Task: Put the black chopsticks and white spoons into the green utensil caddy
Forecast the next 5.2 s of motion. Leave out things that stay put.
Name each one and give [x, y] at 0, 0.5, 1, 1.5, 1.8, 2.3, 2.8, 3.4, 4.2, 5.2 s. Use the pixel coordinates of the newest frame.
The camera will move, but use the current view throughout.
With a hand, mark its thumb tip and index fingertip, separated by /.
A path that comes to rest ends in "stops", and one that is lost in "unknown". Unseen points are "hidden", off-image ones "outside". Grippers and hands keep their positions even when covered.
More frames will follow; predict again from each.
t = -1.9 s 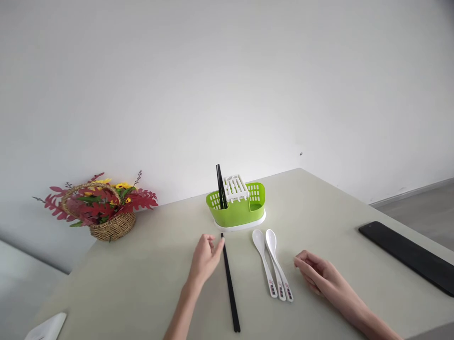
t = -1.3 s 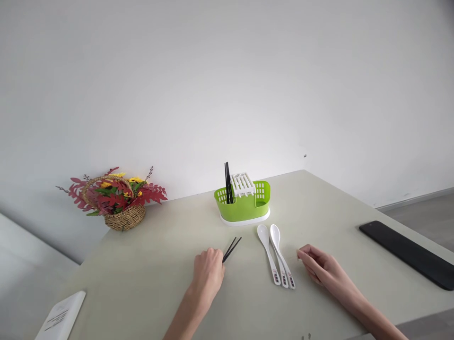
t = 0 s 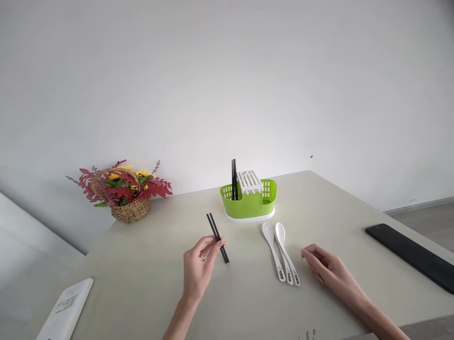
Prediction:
pair of black chopsticks: [218, 238] [244, 257] [254, 265] [255, 264] [256, 263] [201, 193] [224, 179] [229, 179] stops
white spoon: [287, 257] [287, 257] [287, 257] [287, 257] [287, 257] [287, 257] [287, 257] [287, 257] [287, 254] [300, 247]
left hand: [223, 241]/[224, 241] [240, 249]/[244, 253] [230, 248]/[232, 248] [231, 248]/[233, 249] [231, 245]/[233, 248] [192, 189]/[191, 190] [224, 171]/[222, 172] [226, 177]/[225, 179] [213, 232]/[218, 240] [218, 233]/[222, 241]
right hand: [303, 251]/[307, 265] [273, 280]/[268, 282] [279, 280]/[283, 298] [282, 284]/[280, 292] [283, 281]/[282, 290] [307, 263]/[300, 261] [303, 264]/[299, 269] [302, 262]/[299, 269] [288, 257]/[294, 268] [298, 254]/[311, 272]

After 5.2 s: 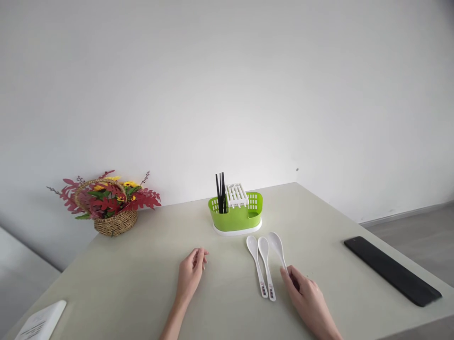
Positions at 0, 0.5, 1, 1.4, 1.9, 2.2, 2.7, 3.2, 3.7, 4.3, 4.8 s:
white spoon: [284, 263] [262, 277] [237, 252] [211, 204] [216, 207] [219, 208] [224, 210] stops
white spoon: [258, 267] [258, 267] [258, 267] [258, 267] [258, 267] [258, 267] [258, 267] [259, 267] [236, 247] [213, 200] [214, 207]
left hand: [205, 249]/[208, 258] [226, 268]/[239, 263] [211, 256]/[218, 256] [207, 205]/[203, 208] [225, 204]/[219, 209] [225, 208]/[221, 213] [228, 230]/[232, 232] [249, 240]/[249, 242] [234, 222]/[236, 221] [202, 200]/[202, 197] [210, 209]/[213, 207]
right hand: [281, 271]/[294, 290] [275, 294]/[275, 303] [286, 276]/[282, 255] [294, 275]/[290, 269] [293, 275]/[291, 273] stops

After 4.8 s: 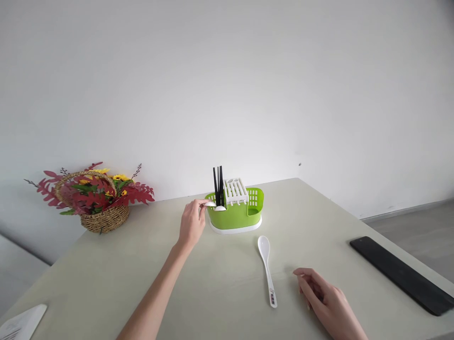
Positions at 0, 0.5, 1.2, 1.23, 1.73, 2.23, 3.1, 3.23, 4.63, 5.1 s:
white spoon: [268, 272] [268, 272] [268, 272] [268, 272] [278, 280] [204, 182] [202, 196] [203, 197] [257, 186] [257, 186]
green utensil caddy: [236, 209] [236, 209] [236, 209] [236, 209] [236, 209] [236, 209] [236, 209] [236, 209] [247, 210] [274, 200]
left hand: [205, 207]/[208, 204] [205, 210]/[210, 204] [270, 250]/[257, 233] [274, 252]/[259, 234] [282, 247]/[277, 226] [193, 172]/[178, 161] [205, 199]/[204, 189] [205, 200]/[206, 191] [191, 250]/[195, 254] [193, 248]/[198, 252]
right hand: [298, 281]/[294, 276] [297, 281]/[293, 275] [298, 281]/[294, 275] [298, 281]/[293, 275] [299, 281]/[293, 276] [299, 281]/[294, 275] [299, 280]/[295, 274] [298, 280]/[296, 274] [260, 221]/[268, 207] [288, 210]/[294, 200]

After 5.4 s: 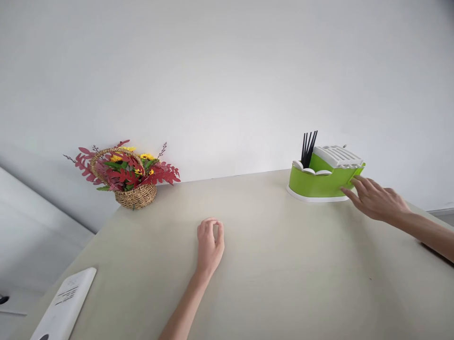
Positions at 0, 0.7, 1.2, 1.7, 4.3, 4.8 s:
green utensil caddy: [318, 181] [328, 178] stops
left hand: [221, 226]/[223, 226] [233, 231]/[222, 216] [233, 242]/[226, 224] [232, 247]/[226, 229] [231, 300]/[229, 280] [238, 310]/[233, 282]

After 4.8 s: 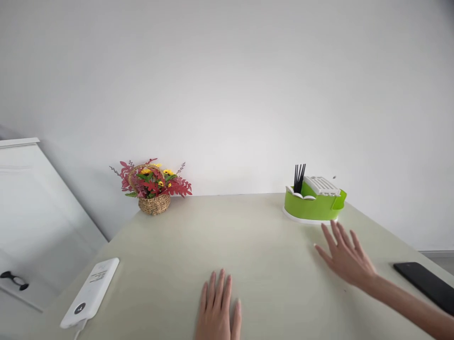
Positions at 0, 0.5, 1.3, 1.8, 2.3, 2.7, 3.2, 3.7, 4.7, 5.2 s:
bundle of black chopsticks: [299, 179] [299, 179] [299, 179] [299, 179] [299, 179] [299, 179] [299, 179] [232, 209] [171, 216] [160, 263]
green utensil caddy: [314, 202] [315, 204] [282, 201] [262, 208] [255, 227] [250, 235] stops
left hand: [235, 305]/[233, 277] [231, 302]/[231, 275] [232, 304]/[232, 277] [231, 305]/[232, 279] [228, 304]/[232, 279] [202, 263]/[189, 247] [239, 193]/[202, 179] [247, 186]/[241, 194] [171, 180]/[168, 179] [180, 222]/[171, 225]
right hand: [318, 247]/[323, 225] [335, 232]/[339, 209] [292, 227]/[297, 205] [271, 238]/[274, 212] [274, 263]/[271, 235] [287, 288]/[272, 262] outside/[278, 293] [300, 339]/[278, 291] [295, 333]/[275, 288] [296, 333]/[276, 290]

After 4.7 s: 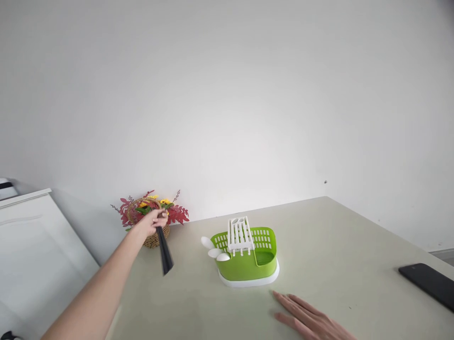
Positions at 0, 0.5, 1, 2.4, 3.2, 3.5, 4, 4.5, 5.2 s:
bundle of black chopsticks: [164, 247] [155, 299] [161, 313] [148, 320] [136, 320] [127, 321] stops
left hand: [166, 211]/[163, 211] [179, 251]/[170, 256] [178, 263]/[178, 266] [190, 266]/[184, 260] [188, 267]/[185, 257] [189, 252]/[191, 240] [208, 239]/[222, 239] [229, 264]/[227, 249] [234, 261]/[227, 257]

